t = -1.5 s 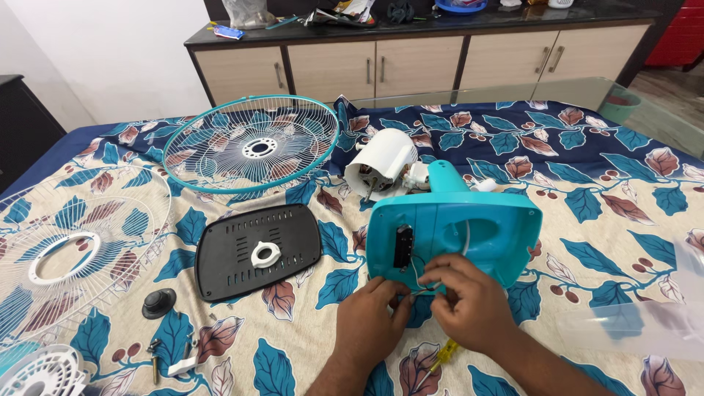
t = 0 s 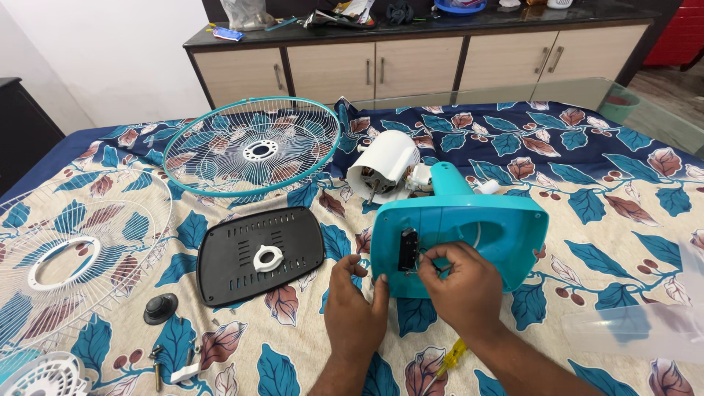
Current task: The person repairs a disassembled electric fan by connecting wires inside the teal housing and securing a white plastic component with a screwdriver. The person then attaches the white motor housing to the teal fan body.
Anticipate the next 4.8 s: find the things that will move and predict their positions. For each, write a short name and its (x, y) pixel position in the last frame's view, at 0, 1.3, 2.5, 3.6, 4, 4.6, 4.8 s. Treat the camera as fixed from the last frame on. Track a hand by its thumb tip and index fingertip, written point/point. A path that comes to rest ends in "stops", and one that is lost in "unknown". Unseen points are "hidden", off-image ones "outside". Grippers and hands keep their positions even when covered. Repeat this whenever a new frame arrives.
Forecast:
grey cable with thin colored wires: (438, 270) (434, 268) (429, 288) (426, 291) (427, 291) (422, 288) (429, 287)
left hand: (383, 279)/(356, 258) (384, 278)/(357, 259) (395, 284)/(381, 267) (410, 295)/(408, 302) (412, 309)/(406, 312) (432, 346)/(425, 344) (429, 343)/(420, 341)
right hand: (424, 260)/(429, 256) (418, 257)/(426, 257) (419, 297)/(422, 289) (434, 293)/(423, 281) (424, 306)/(416, 295) (430, 296)/(425, 292) (439, 286)/(436, 282)

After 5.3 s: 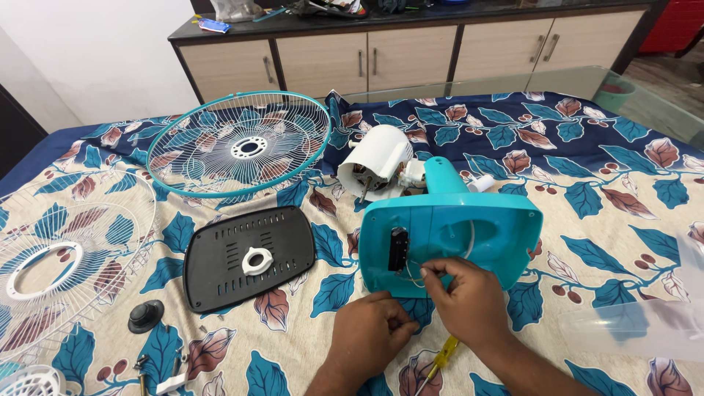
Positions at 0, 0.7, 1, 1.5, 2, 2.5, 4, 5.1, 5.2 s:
left hand: (414, 332)/(403, 328) (366, 273)/(351, 272) (371, 274)/(357, 273) (372, 275)/(358, 274) (374, 276)/(357, 274) (376, 276)/(358, 274) stops
right hand: (423, 272)/(429, 271) (412, 267)/(417, 265) (408, 265)/(415, 267) (405, 262)/(411, 267) (401, 261)/(416, 262) (408, 264)/(410, 259) (405, 259)/(408, 246) (405, 262)/(423, 246) (408, 262)/(425, 248)

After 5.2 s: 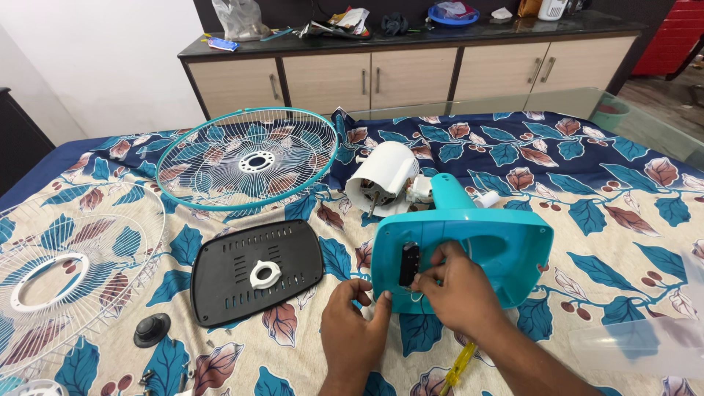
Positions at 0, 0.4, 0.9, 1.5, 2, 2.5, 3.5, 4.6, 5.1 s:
grey cable with thin colored wires: (416, 296) (418, 297) (420, 294) (419, 298) (418, 297) (418, 299) (437, 306) (425, 305) (430, 311)
left hand: (388, 294)/(369, 290) (388, 295)/(370, 292) (388, 295)/(370, 292) (388, 296)/(370, 291) (389, 295)/(371, 292) (389, 295)/(370, 293) (392, 302)/(380, 298) (419, 316)/(415, 318) (417, 312)/(408, 328)
right hand: (416, 279)/(433, 265) (416, 283)/(429, 276) (422, 290)/(426, 281) (416, 279)/(432, 269) (416, 279)/(417, 269) (413, 284)/(421, 275) (443, 291)/(449, 287) (429, 327)/(429, 312) (432, 325)/(432, 322)

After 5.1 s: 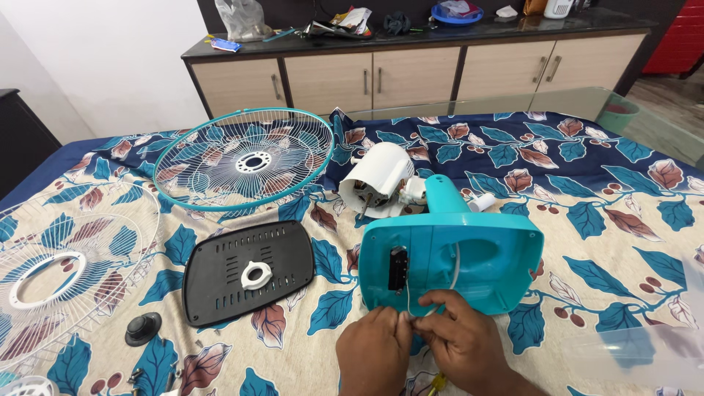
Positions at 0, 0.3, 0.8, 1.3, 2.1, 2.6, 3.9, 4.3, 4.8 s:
left hand: (405, 316)/(395, 331) (410, 322)/(393, 308) (406, 315)/(401, 322) (397, 307)/(389, 325) (362, 292)/(358, 318) stops
right hand: (420, 330)/(420, 326) (418, 326)/(419, 318) (413, 330)/(413, 318) (411, 325)/(411, 311) (411, 293)/(414, 289) (412, 291)/(413, 286) (409, 289)/(424, 290) (409, 288)/(425, 292) (408, 284)/(426, 288)

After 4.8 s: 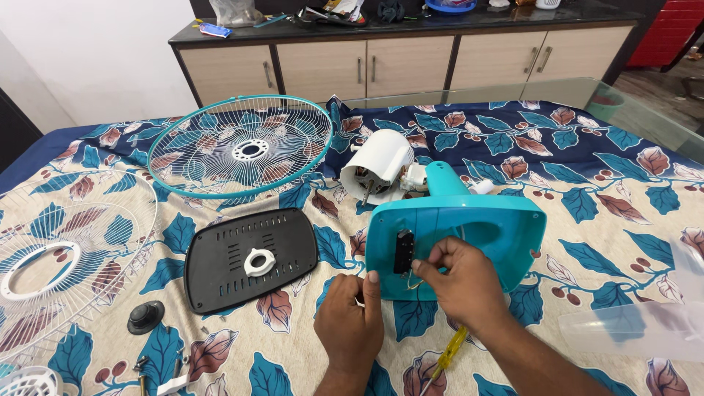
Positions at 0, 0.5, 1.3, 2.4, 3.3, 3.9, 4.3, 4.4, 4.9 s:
grey cable with thin colored wires: (415, 284) (415, 282) (415, 281) (433, 274) (432, 274) (424, 276) (423, 280) (423, 280) (417, 276)
left hand: (373, 273)/(366, 300) (374, 273)/(367, 300) (374, 272)/(367, 301) (408, 295)/(394, 289) (402, 290)/(394, 280) (401, 287)/(397, 285) (401, 290)/(397, 286) (400, 291)/(396, 287) (405, 292)/(393, 268)
right hand: (414, 264)/(431, 268) (415, 263)/(431, 263) (415, 260)/(416, 258) (448, 281)/(451, 267) (425, 298)/(422, 277) (426, 284)/(426, 271) (423, 267)/(425, 260) (423, 267)/(425, 258) (418, 281)/(418, 273)

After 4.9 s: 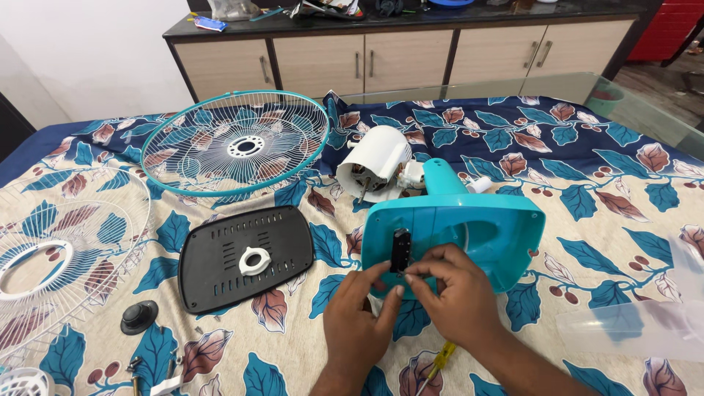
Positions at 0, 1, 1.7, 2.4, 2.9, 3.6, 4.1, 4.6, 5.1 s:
left hand: (398, 292)/(386, 267) (400, 291)/(388, 284) (392, 280)/(388, 298) (401, 283)/(395, 283) (381, 274)/(376, 279) stops
right hand: (411, 280)/(411, 272) (409, 289)/(412, 282) (407, 288)/(411, 283) (406, 289)/(407, 278) (412, 267)/(414, 265) (412, 261)/(419, 272) stops

